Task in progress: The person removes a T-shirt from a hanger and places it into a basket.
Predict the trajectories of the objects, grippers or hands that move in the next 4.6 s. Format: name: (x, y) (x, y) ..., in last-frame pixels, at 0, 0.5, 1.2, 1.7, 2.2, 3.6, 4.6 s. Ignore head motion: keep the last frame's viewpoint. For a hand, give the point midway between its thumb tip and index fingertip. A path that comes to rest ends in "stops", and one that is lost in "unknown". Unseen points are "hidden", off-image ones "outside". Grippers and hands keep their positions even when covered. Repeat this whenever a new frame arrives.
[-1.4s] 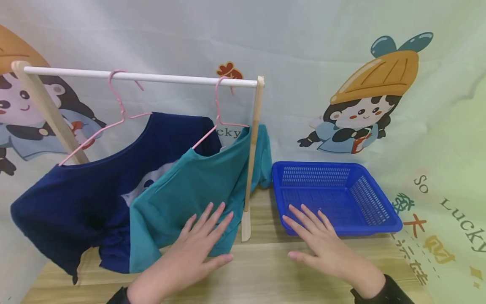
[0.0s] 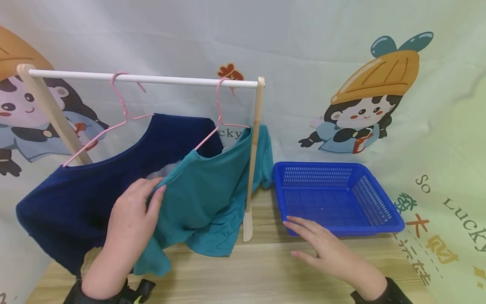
teal T-shirt: (205, 196) (207, 196) (204, 187) (200, 185) (193, 196) (172, 227) (215, 243)
pink hanger: (220, 129) (221, 131) (209, 116) (199, 114) (185, 129) (155, 180) (257, 225)
left hand: (167, 181) (163, 179) (152, 173) (142, 175) (129, 192) (82, 245) (167, 247)

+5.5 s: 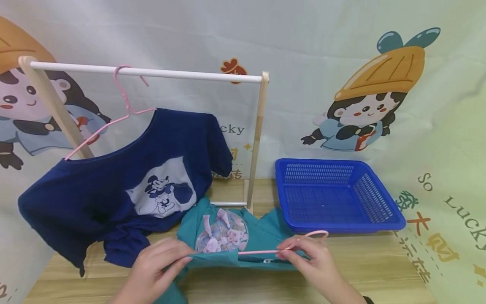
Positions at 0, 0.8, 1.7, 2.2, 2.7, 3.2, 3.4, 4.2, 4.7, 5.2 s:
teal T-shirt: (226, 245) (225, 243) (220, 241) (227, 245) (232, 257) (233, 255) (233, 256) stops
pink hanger: (273, 252) (287, 243) (287, 232) (280, 237) (272, 243) (267, 254) (268, 255) (260, 239) (252, 234) (239, 228)
left hand: (191, 249) (171, 225) (152, 218) (171, 221) (180, 217) (217, 247) (215, 251) (196, 241) (180, 237) (162, 235)
right hand: (273, 243) (291, 236) (307, 230) (300, 232) (292, 234) (279, 242) (278, 242) (287, 237) (294, 235) (298, 231)

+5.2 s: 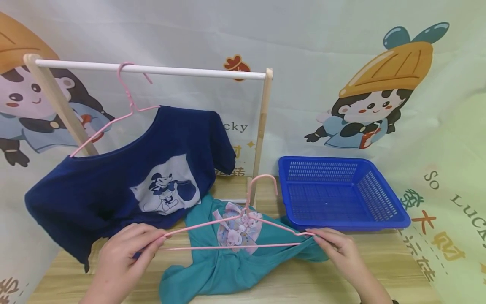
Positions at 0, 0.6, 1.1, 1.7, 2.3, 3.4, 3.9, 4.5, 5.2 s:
pink hanger: (243, 225) (207, 188) (165, 162) (157, 146) (197, 121) (221, 136) stops
left hand: (166, 232) (141, 222) (115, 212) (105, 201) (147, 165) (173, 161) (154, 166) (107, 168) (69, 167)
right hand: (302, 229) (302, 225) (299, 228) (298, 230) (295, 234) (283, 239) (265, 253) (277, 255) (283, 261)

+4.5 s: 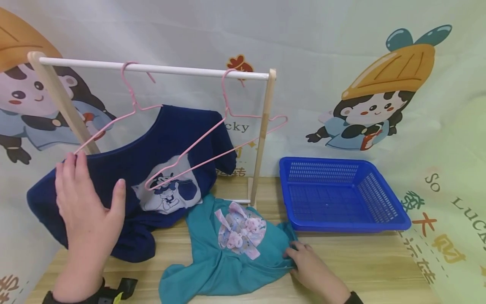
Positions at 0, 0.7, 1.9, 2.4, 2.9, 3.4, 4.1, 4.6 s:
teal T-shirt: (238, 253) (240, 254) (265, 241) (282, 226) (317, 190) (347, 145) (337, 177) (323, 197)
left hand: (109, 166) (71, 165) (75, 176) stops
right hand: (278, 256) (283, 261) (294, 218) (306, 196) (338, 152) (382, 112) (341, 146) (323, 187)

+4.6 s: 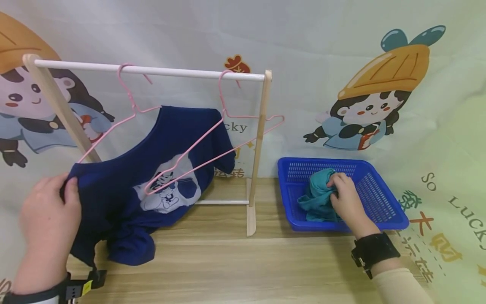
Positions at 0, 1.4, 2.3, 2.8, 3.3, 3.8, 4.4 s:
navy T-shirt: (137, 186) (138, 177) (134, 176) (133, 204) (137, 220) (136, 227) (144, 230)
pink hanger: (135, 115) (131, 107) (113, 116) (125, 149) (132, 179) (126, 197) (149, 211)
left hand: (77, 176) (71, 166) (65, 180) (72, 205) (72, 224) (61, 238) (79, 247)
right hand: (320, 186) (319, 194) (318, 196) (320, 200) (322, 202) stops

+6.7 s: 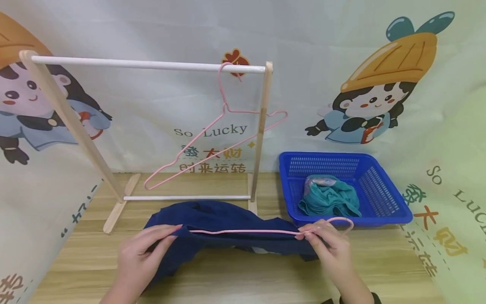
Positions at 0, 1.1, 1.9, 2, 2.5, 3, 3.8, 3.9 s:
navy T-shirt: (220, 232) (217, 249) stops
pink hanger: (277, 232) (266, 237) (269, 243) (269, 243) (267, 239) (262, 232) (247, 225) (246, 225)
left hand: (178, 226) (179, 215) (206, 240) (206, 240) (201, 237) (190, 234) (172, 231) (170, 231)
right hand: (293, 227) (287, 229) (280, 235) (280, 234) (275, 230) (284, 224) (291, 221) (292, 221)

